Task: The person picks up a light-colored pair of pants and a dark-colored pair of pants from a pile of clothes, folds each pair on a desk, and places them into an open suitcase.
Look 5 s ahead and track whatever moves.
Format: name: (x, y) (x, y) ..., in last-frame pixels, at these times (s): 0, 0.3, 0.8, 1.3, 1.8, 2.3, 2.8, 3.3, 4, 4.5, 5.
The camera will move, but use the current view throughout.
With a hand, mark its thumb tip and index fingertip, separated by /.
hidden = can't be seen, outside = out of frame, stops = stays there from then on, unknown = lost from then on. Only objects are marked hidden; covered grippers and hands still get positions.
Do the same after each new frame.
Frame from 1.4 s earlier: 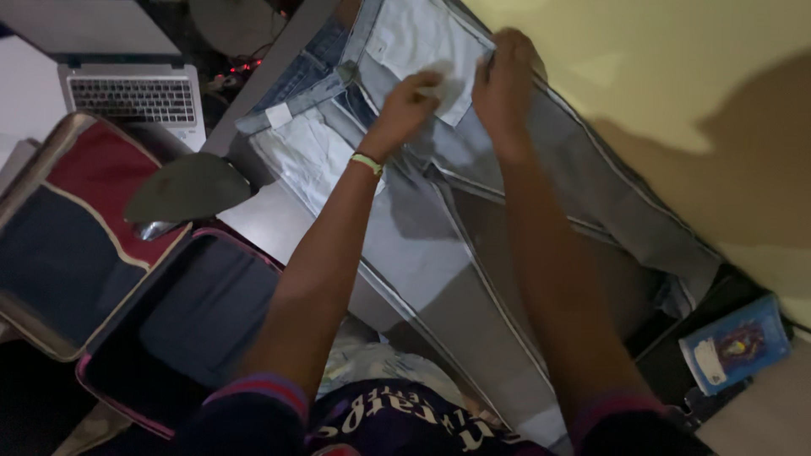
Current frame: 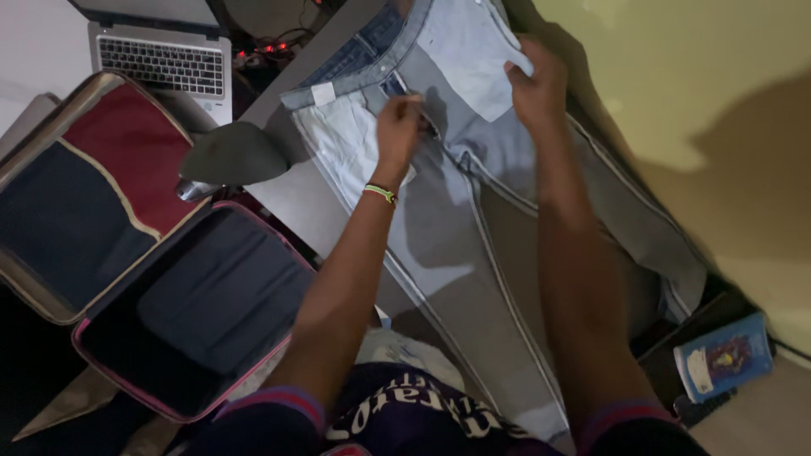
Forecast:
light blue jeans: (466, 165) (446, 184) (464, 189) (459, 207) (461, 196) (465, 204) (453, 195) (446, 178) (445, 193) (430, 201) (405, 210)
left hand: (408, 100)/(409, 99) (393, 102)/(414, 99) (352, 146)/(371, 135) (390, 177)/(355, 164) (457, 186)/(465, 202) (423, 203)/(427, 207) (402, 166)/(399, 173) (371, 143)/(366, 137) (401, 181)/(398, 186) (410, 225)/(409, 227) (371, 219)/(368, 217)
right hand: (507, 68)/(511, 48) (448, 142)/(435, 113) (411, 185)/(398, 167) (410, 210)/(405, 189) (493, 224)/(508, 218) (515, 160)/(509, 175) (484, 139)/(484, 154) (500, 130)/(511, 110) (490, 167)/(489, 174) (468, 250)/(483, 242) (497, 301)/(506, 293)

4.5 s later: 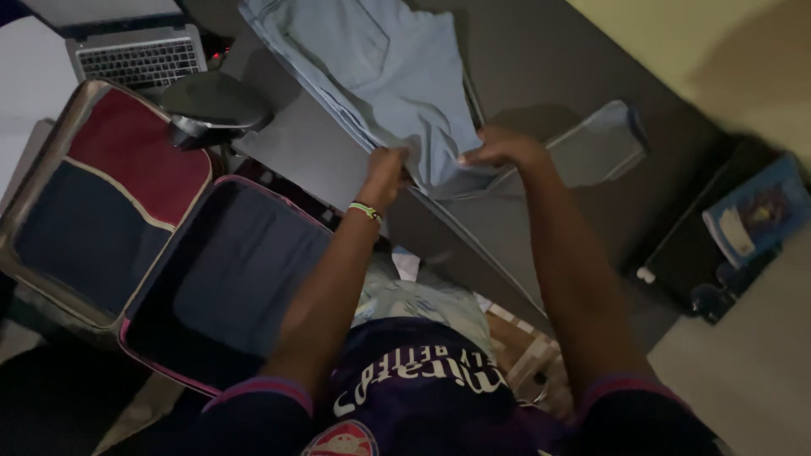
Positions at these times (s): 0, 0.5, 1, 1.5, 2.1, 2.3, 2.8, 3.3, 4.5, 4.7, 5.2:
light blue jeans: (418, 120) (395, 137) (409, 152) (408, 151) (419, 158) (411, 156) (406, 147) (422, 151) (439, 154) (431, 138) (429, 137)
left hand: (402, 150)/(403, 153) (362, 152)/(360, 151) (422, 192)/(419, 186) (425, 196)/(419, 192) (501, 267)/(501, 269) (512, 272)/(506, 277) (532, 290)/(533, 289) (544, 307)/(541, 308) (379, 143)/(383, 157) (365, 117)/(366, 133) (349, 96)/(345, 111)
right hand: (466, 163)/(482, 154) (506, 211)/(514, 201) (517, 230)/(521, 221) (525, 251)/(535, 240) (520, 246)/(531, 242) (536, 240)/(537, 238) (564, 251)/(578, 252) (583, 256)/(596, 257) (481, 152)/(488, 155) (464, 116)/(469, 109) (465, 74)/(470, 78)

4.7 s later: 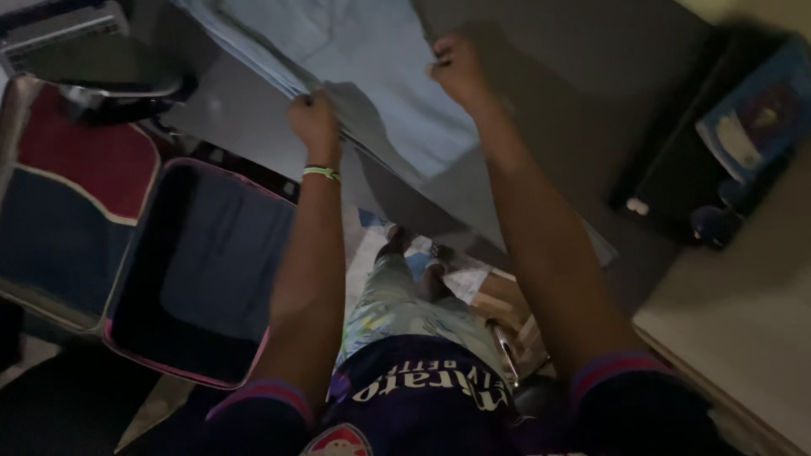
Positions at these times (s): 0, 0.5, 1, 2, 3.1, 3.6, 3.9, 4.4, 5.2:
light blue jeans: (399, 101) (396, 101) (409, 102) (376, 94) (410, 113) (388, 121) (358, 103) (371, 92) (342, 83)
left hand: (320, 90)/(325, 108) (297, 68)/(297, 86) (301, 64)/(286, 57) (438, 137)/(432, 100) (474, 208)/(469, 172) (473, 229)/(455, 177) (413, 170)/(414, 166) (385, 121)/(390, 121) (408, 174)/(408, 173)
right hand: (434, 68)/(439, 59) (426, 17)/(433, 22) (449, 27)/(460, 1) (485, 189)/(490, 159) (544, 204)/(565, 195) (496, 165)/(490, 124) (418, 84)/(413, 96) (403, 33)/(397, 55) (385, 139)/(375, 111)

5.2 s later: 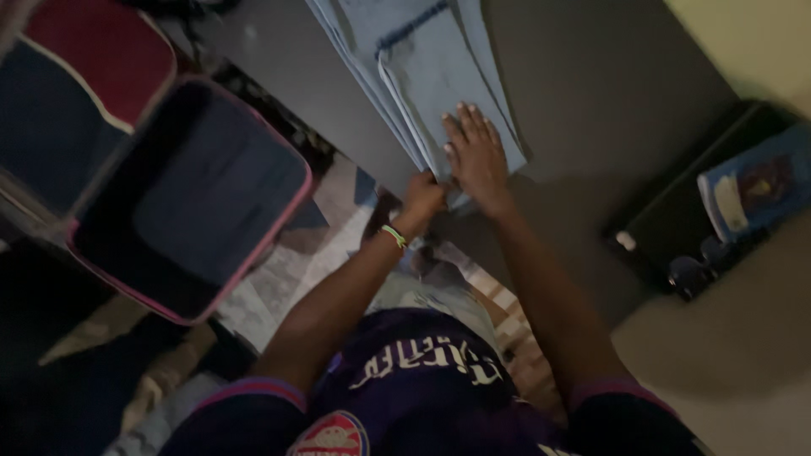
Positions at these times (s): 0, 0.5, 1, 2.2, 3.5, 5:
light blue jeans: (424, 76) (423, 59) (423, 59) (423, 59) (453, 159) (443, 78)
left hand: (449, 184)/(446, 182) (408, 131)/(398, 98) (404, 76)/(393, 39) (434, 144)/(427, 111) (428, 238)/(430, 219) (391, 35)/(379, 20)
right hand: (446, 146)/(446, 115) (440, 155)/(444, 126) (422, 86)/(427, 54) (436, 143)/(448, 108) (506, 232)/(513, 204) outside

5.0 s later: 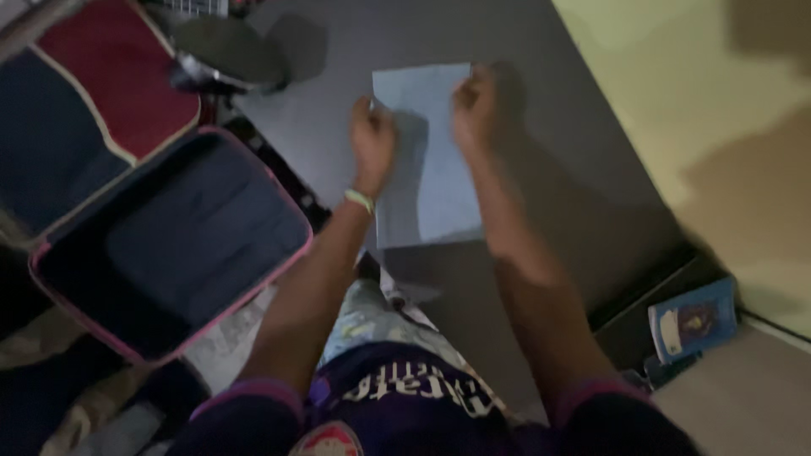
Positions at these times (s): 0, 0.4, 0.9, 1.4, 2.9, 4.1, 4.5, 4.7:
light blue jeans: (427, 155) (422, 155) (422, 155) (422, 155) (453, 47) (445, 115) stops
left hand: (386, 113)/(377, 100) (409, 177)/(404, 142) (411, 205)/(399, 169) (401, 194)/(381, 163) (401, 64)/(400, 33) (433, 148)/(423, 114) stops
right hand: (454, 92)/(461, 82) (423, 155)/(429, 122) (457, 203)/(475, 175) (437, 224)/(446, 198) (497, 61)/(506, 37) (418, 116)/(420, 83) (433, 22)/outside (405, 65)/(420, 29)

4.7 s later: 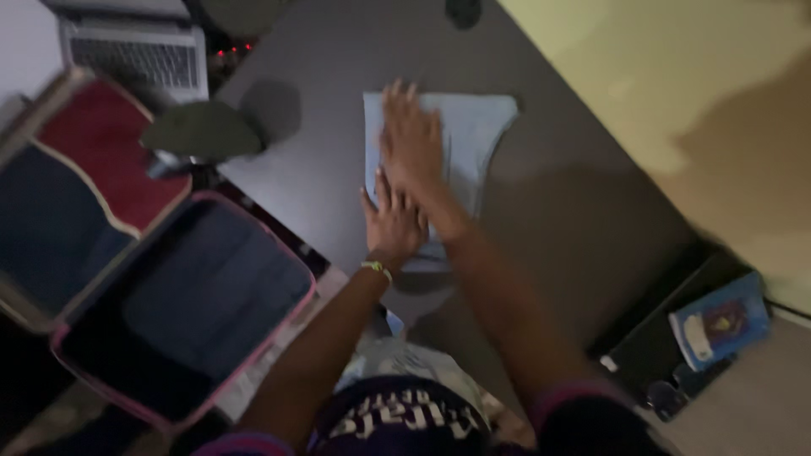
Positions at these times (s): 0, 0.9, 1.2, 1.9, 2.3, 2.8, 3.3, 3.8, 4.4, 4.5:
light blue jeans: (437, 171) (399, 224) (404, 215) (360, 268) (288, 319) (259, 316) (237, 296) (236, 255) (234, 274) (228, 274)
left hand: (425, 212)/(411, 173) (383, 250)/(354, 224) (369, 261)/(342, 249) (308, 297)/(315, 294) (244, 334)/(255, 322) (224, 327)/(221, 316) (212, 308)/(198, 295) (182, 304)/(182, 303) (187, 298)/(180, 307) (181, 299)/(173, 305)
right hand: (389, 128)/(401, 92) (425, 243)/(454, 232) (423, 244)/(431, 251) (374, 292)/(372, 272) (301, 335)/(301, 309) (270, 315)/(269, 299) (245, 312)/(250, 292) (249, 324)/(247, 322) (263, 232)/(276, 226) (261, 235)/(274, 232)

